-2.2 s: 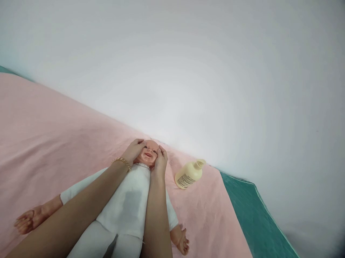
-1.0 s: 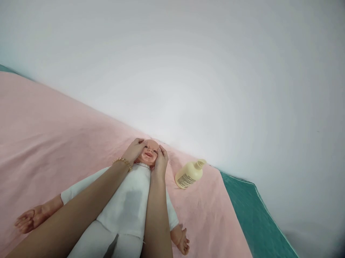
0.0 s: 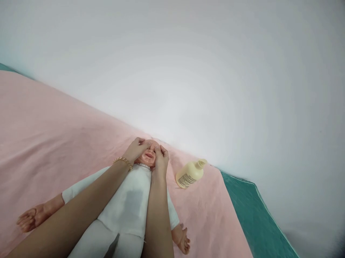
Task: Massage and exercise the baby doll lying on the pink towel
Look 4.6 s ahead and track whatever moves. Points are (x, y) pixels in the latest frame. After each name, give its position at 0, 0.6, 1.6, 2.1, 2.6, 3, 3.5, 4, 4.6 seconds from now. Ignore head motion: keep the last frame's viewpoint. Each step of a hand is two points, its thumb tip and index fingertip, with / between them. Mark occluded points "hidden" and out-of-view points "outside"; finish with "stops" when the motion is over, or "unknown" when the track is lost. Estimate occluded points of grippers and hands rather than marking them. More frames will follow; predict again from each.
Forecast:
left hand: (151, 143)/(146, 141) (145, 140)/(146, 141) (150, 142)/(146, 141) (147, 140)/(146, 141) (142, 148)/(136, 139) (145, 158)/(141, 143) (141, 154)/(140, 143) unknown

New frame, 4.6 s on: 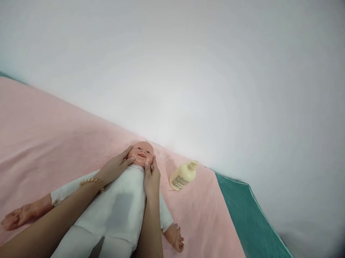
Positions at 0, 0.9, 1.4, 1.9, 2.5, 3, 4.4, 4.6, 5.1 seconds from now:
left hand: (134, 156)/(132, 144) (139, 158)/(135, 145) (132, 152)/(133, 145) (140, 159)/(136, 146) (133, 153)/(134, 145) (140, 160)/(136, 146) (138, 158)/(136, 148) (135, 156)/(134, 145) (135, 154)/(134, 145)

